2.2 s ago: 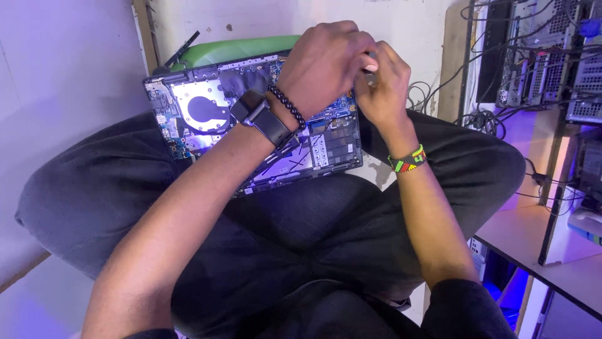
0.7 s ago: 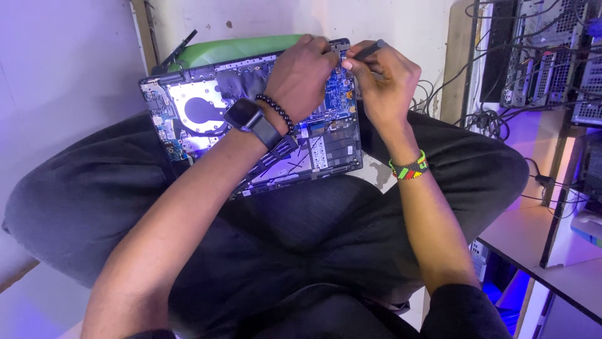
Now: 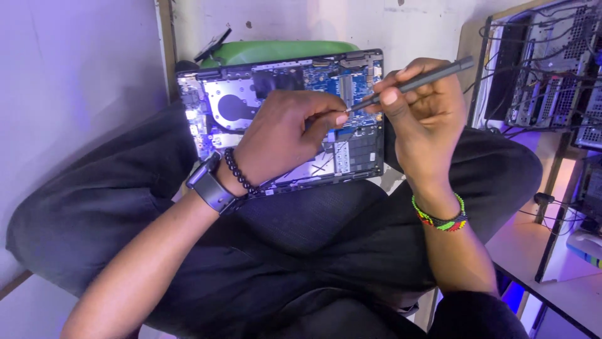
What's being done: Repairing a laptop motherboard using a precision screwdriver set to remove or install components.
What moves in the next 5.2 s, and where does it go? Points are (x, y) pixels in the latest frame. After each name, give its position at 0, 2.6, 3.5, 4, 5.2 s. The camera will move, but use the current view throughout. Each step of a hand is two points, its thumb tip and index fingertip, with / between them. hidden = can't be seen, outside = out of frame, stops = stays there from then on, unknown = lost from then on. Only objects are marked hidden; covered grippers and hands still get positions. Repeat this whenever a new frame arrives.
dark precision screwdriver: (414, 83) hidden (370, 106) (389, 147) (385, 157)
black screwdriver bit tray: hidden (310, 155) (288, 119) (318, 138) (328, 141)
left hand: (346, 115)/(345, 123) (309, 178)/(306, 120) (298, 125)/(287, 72) (298, 168)/(292, 93) (306, 166)/(304, 103)

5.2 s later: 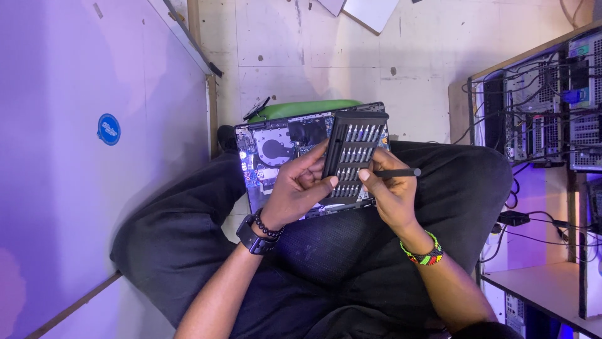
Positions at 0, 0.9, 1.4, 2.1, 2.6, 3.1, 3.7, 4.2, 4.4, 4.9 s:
dark precision screwdriver: (395, 173) (389, 158) (391, 155) (385, 153) (381, 174) (383, 183) (377, 185) (369, 181) (369, 173) (364, 173)
black screwdriver bit tray: (352, 157) (346, 150) (349, 151) (345, 154) (341, 174) (341, 179) (343, 171) (343, 171) (339, 169) (337, 163)
left hand: (336, 183)/(332, 137) (333, 173)/(330, 129) (336, 177)/(332, 131) (335, 173)/(333, 133) (325, 166)/(331, 152) (328, 172)/(335, 157) (329, 170)/(315, 149) (328, 168)/(327, 160) (328, 171)/(328, 158) (316, 169)/(327, 154)
right hand: (360, 170)/(359, 155) (353, 168)/(356, 146) (357, 163)/(360, 139) (358, 159)/(355, 139) (353, 175)/(347, 153) (357, 180)/(344, 166) (354, 178)/(350, 184) (351, 177)/(355, 184) (352, 172)/(349, 174) (349, 171)/(350, 155)

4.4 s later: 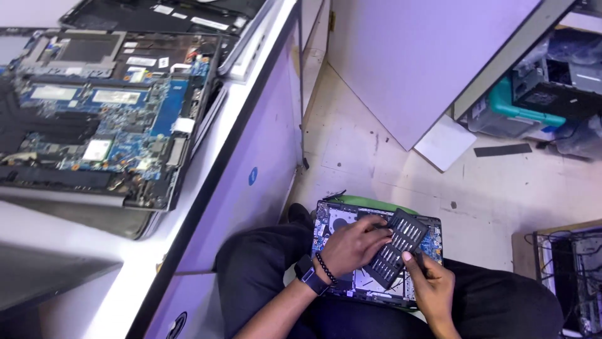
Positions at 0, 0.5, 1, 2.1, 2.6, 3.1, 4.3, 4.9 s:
black screwdriver bit tray: (395, 248) (393, 245) (394, 246) (391, 249) (385, 253) (388, 260) (387, 264) (390, 265)
left hand: (388, 243)/(389, 234) (376, 244)/(388, 233) (378, 243)/(387, 235) (378, 244)/(383, 238) (372, 247)/(374, 245) (370, 252)/(376, 250) (377, 259)/(372, 254) (382, 259)/(373, 256)
right hand: (405, 256)/(402, 258) (402, 255)/(405, 243) (401, 257)/(400, 252) (396, 256)/(396, 246) (394, 258)/(392, 262) (399, 260)/(397, 264) (399, 258)/(397, 261) (401, 260)/(405, 268)

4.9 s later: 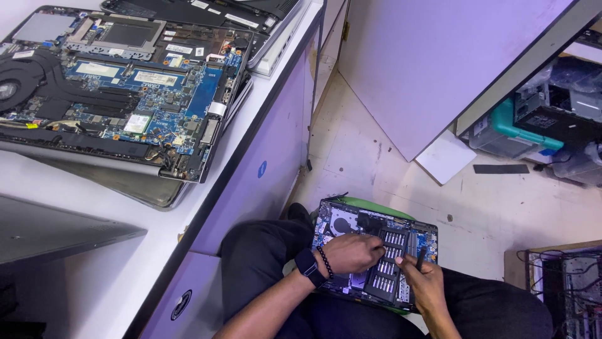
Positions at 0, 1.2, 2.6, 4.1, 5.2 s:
dark precision screwdriver: (420, 258) (412, 253) (382, 248) (406, 257) (418, 261)
black screwdriver bit tray: (387, 265) (382, 259) (360, 252) (382, 244) (387, 250)
left hand: (380, 257)/(371, 254) (369, 248)/(365, 251) (369, 219)/(372, 214) (379, 241)/(371, 220) (387, 238)/(392, 222)
right hand: (397, 260)/(400, 269) (393, 256)/(390, 259) (367, 249)/(371, 261) (387, 246)/(387, 258) (397, 254)/(394, 252)

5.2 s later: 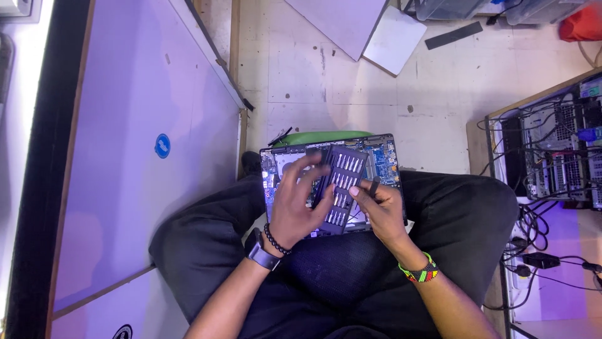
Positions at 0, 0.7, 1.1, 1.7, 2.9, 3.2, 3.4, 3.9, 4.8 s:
dark precision screwdriver: (373, 189) (359, 197) (347, 203) (350, 196) (370, 187) (371, 185) (367, 188) (365, 190) (365, 193)
left hand: (329, 185)/(328, 167) (329, 186)/(330, 177) (328, 186)/(325, 181) (331, 183)/(326, 181) (326, 182)/(323, 172) (338, 181)/(334, 171) (344, 183)/(337, 177) (342, 182)/(337, 183) (336, 188)/(322, 179)
right hand: (351, 190)/(348, 188) (346, 194)/(350, 199) (340, 199)/(341, 187) (342, 196)/(342, 183) (348, 186)/(351, 195) (350, 183)/(352, 194) (349, 186)/(351, 197) (351, 189)/(354, 201) (347, 193)/(354, 208)

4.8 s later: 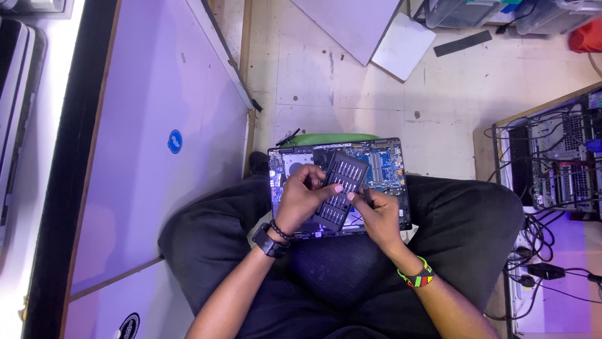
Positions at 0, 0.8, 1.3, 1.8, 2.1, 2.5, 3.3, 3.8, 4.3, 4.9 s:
dark precision screwdriver: (367, 196) (373, 192) (373, 188) (377, 175) (379, 175) (376, 180) (370, 188) (374, 180) stops
left hand: (338, 189)/(325, 180) (340, 187)/(339, 187) (340, 187)/(333, 162) (346, 191)/(337, 170) (346, 187)/(336, 169) (344, 188)/(335, 169) (342, 191)/(341, 186) stops
right hand: (350, 195)/(356, 210) (355, 192)/(352, 192) (356, 189)/(366, 204) (367, 185)/(365, 201) (370, 182)/(365, 198) (365, 182)/(363, 201) (358, 184)/(360, 210) (362, 184)/(358, 206) stops

